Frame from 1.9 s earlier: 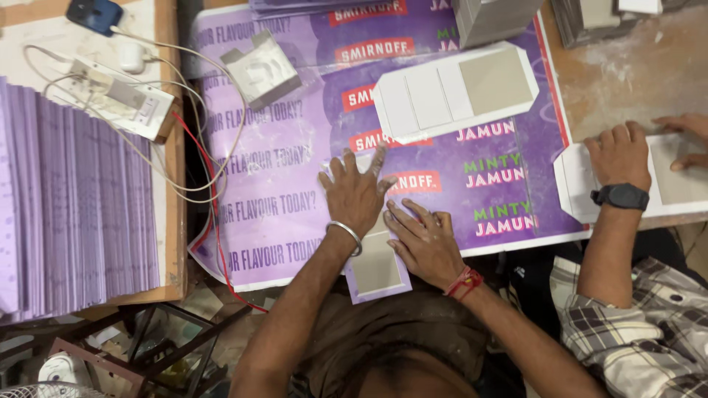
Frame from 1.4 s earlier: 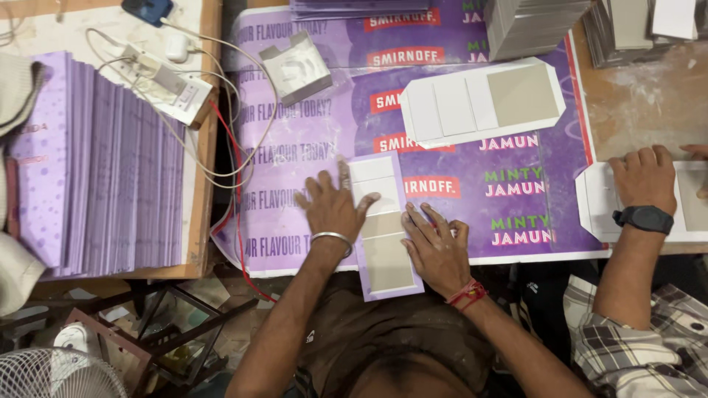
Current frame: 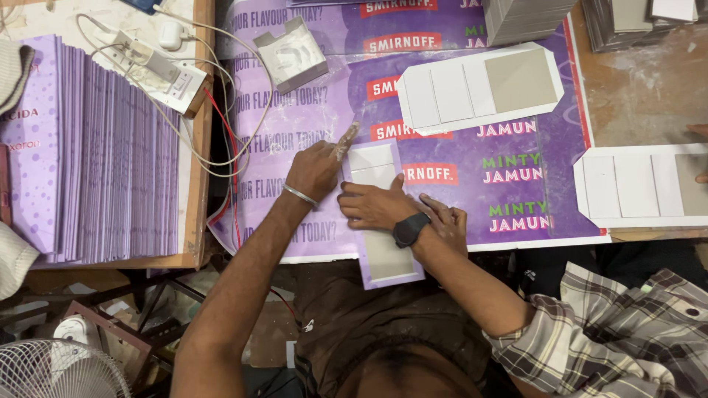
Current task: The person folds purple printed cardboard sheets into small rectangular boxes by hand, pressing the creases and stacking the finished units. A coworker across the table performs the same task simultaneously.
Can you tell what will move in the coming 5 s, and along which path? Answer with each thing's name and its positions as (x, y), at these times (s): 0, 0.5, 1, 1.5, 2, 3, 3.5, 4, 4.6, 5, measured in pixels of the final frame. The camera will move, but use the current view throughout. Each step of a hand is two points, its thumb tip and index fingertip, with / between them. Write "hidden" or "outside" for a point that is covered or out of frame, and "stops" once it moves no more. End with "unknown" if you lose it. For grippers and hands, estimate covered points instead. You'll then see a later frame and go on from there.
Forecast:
purple-edged cardboard box cover: (480, 88) (480, 88) (480, 88) (426, 156) (412, 223) (381, 208) (383, 215) (388, 221) (388, 201) (372, 208)
left hand: (335, 160)/(354, 124) (354, 145)/(348, 113) (353, 178)/(344, 166) (348, 170)/(340, 163) (372, 222)/(359, 179) (367, 221)/(343, 192) (382, 218)/(334, 186) (369, 229)/(329, 197) (359, 218)/(350, 208) (344, 203)/(344, 181)
right hand: (396, 161)/(350, 189) (408, 214)/(404, 211) (426, 165)/(439, 141) (386, 240)/(403, 173) (397, 270)/(389, 239) (405, 196)/(400, 183) (407, 196)/(404, 194) (380, 228)/(370, 176) (424, 187)/(441, 155) (395, 217)/(388, 178)

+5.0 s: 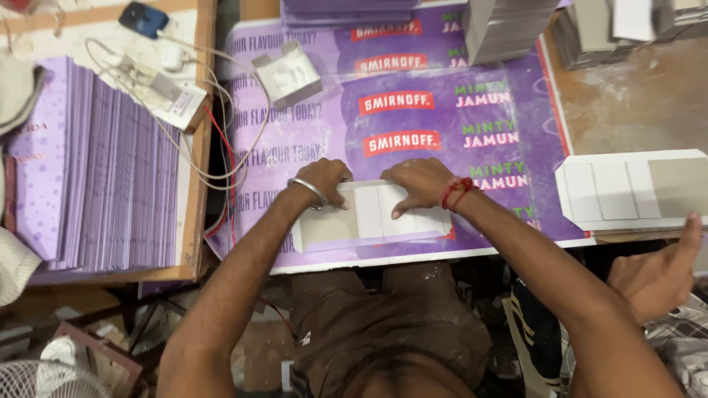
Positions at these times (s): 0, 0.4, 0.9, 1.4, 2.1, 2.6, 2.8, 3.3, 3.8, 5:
purple-edged cardboard box cover: (372, 213) (364, 202) (364, 214) (375, 217) (377, 216) (385, 214) (379, 215) (600, 136) stops
left hand: (344, 209)/(344, 188) (346, 217)/(340, 200) (381, 225)/(341, 191) (353, 230)/(341, 209) (351, 167)/(337, 148) (339, 166)/(338, 113) (333, 153)/(340, 112) (314, 179)/(306, 171) (327, 182)/(319, 184) (330, 176)/(324, 178)
right hand: (394, 222)/(387, 184) (394, 212)/(389, 189) (399, 212)/(396, 194) (402, 229)/(406, 224) (397, 164)/(394, 142) (402, 164)/(396, 145) (399, 165)/(394, 147) (357, 189)/(350, 162) (359, 154)/(347, 154) (412, 187)/(424, 192)

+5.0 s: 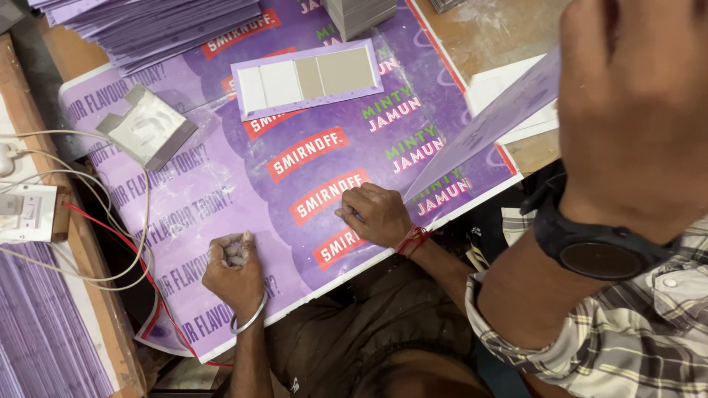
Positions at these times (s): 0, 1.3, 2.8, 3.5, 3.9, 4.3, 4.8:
purple-edged cardboard box cover: (522, 102) (358, 249) (330, 246) stops
left hand: (248, 233)/(242, 238) (293, 250)/(279, 236) (324, 263)/(286, 242) (328, 260)/(294, 231) stops
right hand: (339, 209)/(353, 211) (366, 283)/(349, 268) (345, 226)/(335, 210) (347, 220)/(328, 218) stops

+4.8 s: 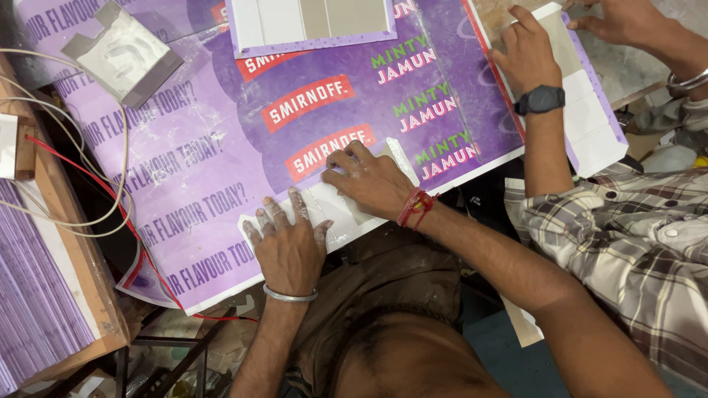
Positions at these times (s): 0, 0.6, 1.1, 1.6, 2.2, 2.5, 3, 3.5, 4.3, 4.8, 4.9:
purple-edged cardboard box cover: (332, 208) (335, 211) (334, 211) (339, 227) (320, 208) (311, 214) (302, 212) (302, 219) (320, 202) (327, 200) (326, 200)
left hand: (328, 223)/(290, 191) (329, 214)/(299, 194) (343, 216)/(277, 188) (264, 253)/(253, 238) (296, 234)/(293, 205) (273, 206)/(267, 185) (275, 205)/(278, 199) (278, 229)/(241, 217) (318, 240)/(286, 224) (270, 176)/(231, 125) (270, 175)/(226, 120)
right hand: (347, 181)/(328, 176) (352, 195)/(328, 182) (354, 193)/(333, 175) (344, 209)/(346, 182) (367, 157)/(361, 87) (336, 206)/(309, 166) (321, 195)/(301, 168) (339, 187)/(311, 184) (360, 215)/(362, 198) (323, 144)/(319, 116) (324, 145)/(317, 118)

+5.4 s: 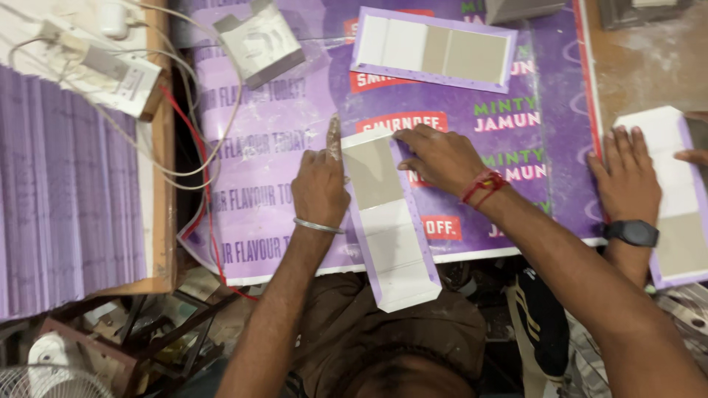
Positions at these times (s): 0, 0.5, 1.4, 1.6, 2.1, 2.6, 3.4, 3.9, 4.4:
purple-edged cardboard box cover: (389, 219) (391, 220) (387, 218) (384, 216) (387, 221) (392, 241) (387, 243) (387, 253) (391, 242)
left hand: (334, 178)/(332, 117) (335, 168)/(346, 112) (341, 164)/(348, 118) (338, 167)/(345, 119) (350, 180)/(329, 120) (369, 193)/(353, 175) (389, 200)/(360, 155) (341, 261)/(332, 256) (351, 250)/(348, 246)
right hand: (401, 168)/(399, 137) (402, 169)/(399, 139) (397, 167)/(396, 134) (396, 168)/(395, 136) (397, 167)/(403, 124) (393, 196)/(415, 150) (385, 180)/(393, 175) (413, 181)/(414, 175) (366, 225)/(385, 168)

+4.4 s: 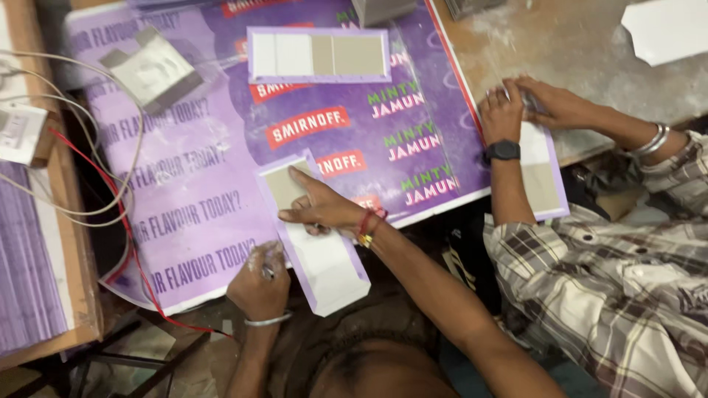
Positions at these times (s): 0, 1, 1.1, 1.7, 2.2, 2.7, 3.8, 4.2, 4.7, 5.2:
purple-edged cardboard box cover: (313, 232) (314, 253) (313, 254) (310, 214) (287, 240) (278, 234) (287, 242) (294, 256) (292, 261) (285, 275)
left hand: (278, 250)/(274, 247) (303, 303)/(259, 290) (318, 306)/(270, 288) (235, 204)/(185, 168) (247, 179)/(220, 146) (246, 193)/(226, 158) (254, 195)/(230, 154) (276, 209)/(258, 189) (261, 219)/(254, 203) (294, 241)/(262, 205)
right hand: (283, 219)/(295, 169) (293, 208)/(284, 167) (294, 204)/(287, 167) (379, 235)/(381, 216) (299, 200)/(307, 186) (294, 192)/(303, 172) (294, 195)/(304, 173) (289, 213)/(291, 165) (282, 215)/(291, 198) (280, 213)/(294, 209)

